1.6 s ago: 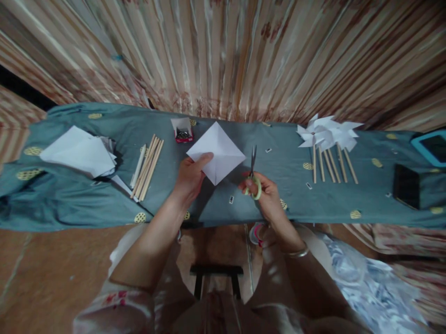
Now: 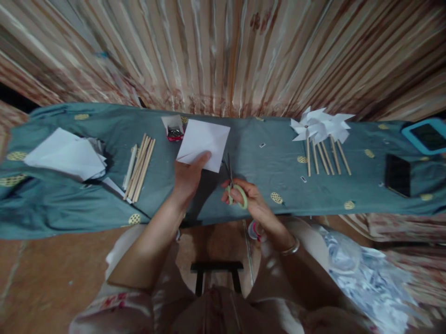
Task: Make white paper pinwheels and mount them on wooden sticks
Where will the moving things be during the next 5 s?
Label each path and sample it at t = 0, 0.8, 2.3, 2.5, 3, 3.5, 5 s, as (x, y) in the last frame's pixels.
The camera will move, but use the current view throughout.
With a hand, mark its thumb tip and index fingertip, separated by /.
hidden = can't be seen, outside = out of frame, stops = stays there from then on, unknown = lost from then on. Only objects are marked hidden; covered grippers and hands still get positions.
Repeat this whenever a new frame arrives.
creased white paper square: (204, 146) (210, 149) (213, 149) (213, 149) (215, 151) (216, 151) (199, 143)
left hand: (213, 152)/(206, 150) (216, 156)/(210, 153) (216, 160)/(212, 160) (216, 161)/(213, 158) (218, 161)/(215, 160) (219, 162)/(215, 163) (204, 148)/(199, 146)
right hand: (229, 191)/(225, 190) (223, 203)/(222, 198) (221, 202)/(220, 196) (221, 202)/(221, 197) (221, 201)/(221, 194) (221, 200)/(222, 194) (230, 192)/(229, 187)

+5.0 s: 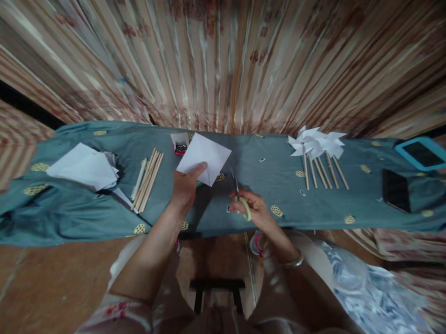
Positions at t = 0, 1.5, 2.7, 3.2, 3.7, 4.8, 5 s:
creased white paper square: (205, 159) (255, 166) (211, 159) (213, 161) (214, 162) stops
scissors with pale green handles: (238, 197) (285, 165) (236, 199) stops
left hand: (209, 164)/(205, 161) (243, 188)/(239, 178) (207, 156)/(209, 153) unknown
right hand: (233, 204)/(231, 199) (270, 166)/(276, 165) (231, 211)/(228, 206) stops

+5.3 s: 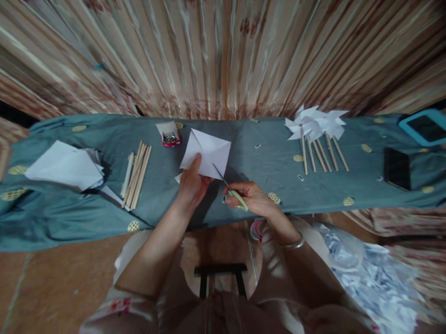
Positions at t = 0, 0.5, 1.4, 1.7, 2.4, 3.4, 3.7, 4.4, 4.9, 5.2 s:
creased white paper square: (206, 154) (208, 155) (209, 155) (205, 153) (196, 149) (230, 174) (230, 166) (227, 157) (221, 159) (204, 146)
scissors with pale green handles: (229, 189) (230, 189) (230, 189) (230, 189) (233, 191) (258, 167) (261, 164) (254, 165) (242, 170) (233, 183)
right hand: (223, 205)/(225, 198) (221, 204)/(224, 196) (220, 202)/(225, 196) (219, 202)/(225, 196) (227, 205)/(230, 201) (242, 172)/(248, 168) (246, 168)/(252, 165) (238, 169)/(245, 165) (227, 177)/(233, 171) (222, 191)/(225, 188)

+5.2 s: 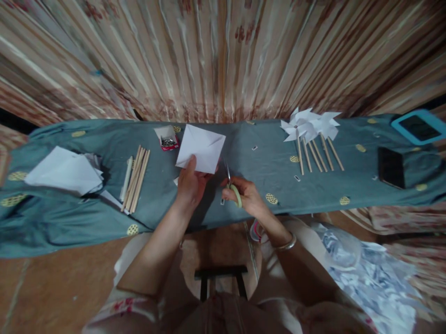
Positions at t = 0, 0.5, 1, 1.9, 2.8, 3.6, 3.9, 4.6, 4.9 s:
creased white paper square: (201, 149) (202, 150) (204, 152) (203, 152) (207, 155) (208, 157) (207, 156) (198, 153) (185, 154)
scissors with pale green handles: (231, 185) (222, 192) (222, 191) (221, 191) (223, 190) (223, 189) (222, 188) (221, 192) (229, 191)
left hand: (196, 151)/(202, 152) (195, 155)/(200, 149) (198, 156)/(201, 153) (196, 157)/(200, 151) (200, 161)/(205, 157) (202, 162)/(207, 159) (201, 162)/(207, 159) (191, 159)/(193, 155) (178, 159)/(180, 153)
right hand: (220, 193)/(222, 190) (215, 201)/(217, 199) (215, 201)/(217, 199) (214, 204)/(217, 197) (214, 202)/(218, 196) (214, 199)/(218, 195) (214, 199)/(218, 194) (213, 206)/(218, 199) (223, 199)/(227, 190)

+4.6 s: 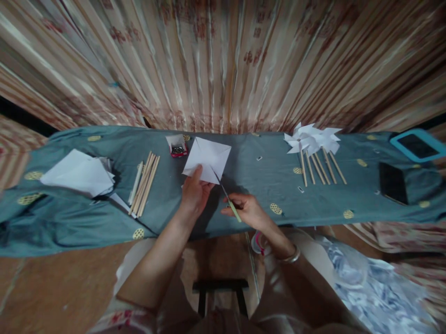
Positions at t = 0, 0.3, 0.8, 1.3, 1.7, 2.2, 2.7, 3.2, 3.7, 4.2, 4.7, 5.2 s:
creased white paper square: (208, 161) (196, 161) (224, 192) (229, 195) (228, 200) stops
scissors with pale green handles: (229, 199) (236, 199) (257, 187) (256, 180) (252, 176) (246, 172) stops
green and white glue stick: hidden hidden (202, 180) (202, 180) (202, 180) (202, 180) (202, 180) (205, 182) (223, 184) (234, 180) (251, 179) (251, 185)
translucent white glue cap: (187, 188) (187, 188) (187, 188) (187, 188) (187, 188) (187, 188) (187, 188) (192, 188) (199, 188) (212, 190) (201, 194) (192, 196)
left hand: (201, 167)/(203, 163) (188, 166)/(191, 160) (217, 194)/(219, 191) (227, 199)/(232, 195) (240, 224)/(246, 228) (216, 203)/(221, 206) (207, 196)/(217, 212) (196, 184)/(198, 177) (211, 191)/(210, 183) (221, 185)/(221, 184) (210, 193)/(213, 185) (231, 218)/(234, 209)
right hand: (220, 213)/(224, 207) (229, 207)/(232, 198) (257, 194)/(263, 187) (258, 187)/(265, 179) (258, 184)/(260, 181) (236, 177)/(233, 175) (203, 165)/(198, 165) (210, 184)/(202, 176) (221, 192)/(221, 180) (230, 182)/(228, 182) (242, 184)/(243, 183) (236, 194)/(244, 195)

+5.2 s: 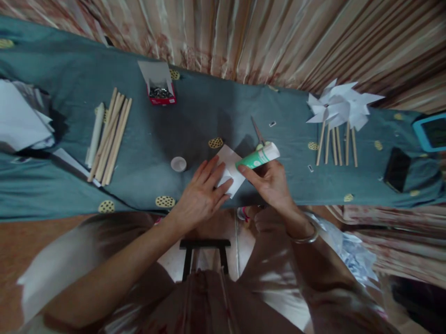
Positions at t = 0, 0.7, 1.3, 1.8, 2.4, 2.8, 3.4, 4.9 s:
green and white glue stick: (257, 158) (250, 158) (250, 157) (248, 157) (243, 158) (237, 160) (238, 164) (243, 160)
right hand: (238, 167)/(246, 169) (232, 168)/(244, 168) (231, 168)/(244, 168) (231, 167)/(242, 167) (226, 169)/(235, 166) (224, 172)/(230, 164) (225, 177)/(230, 169) (227, 171)/(233, 165)

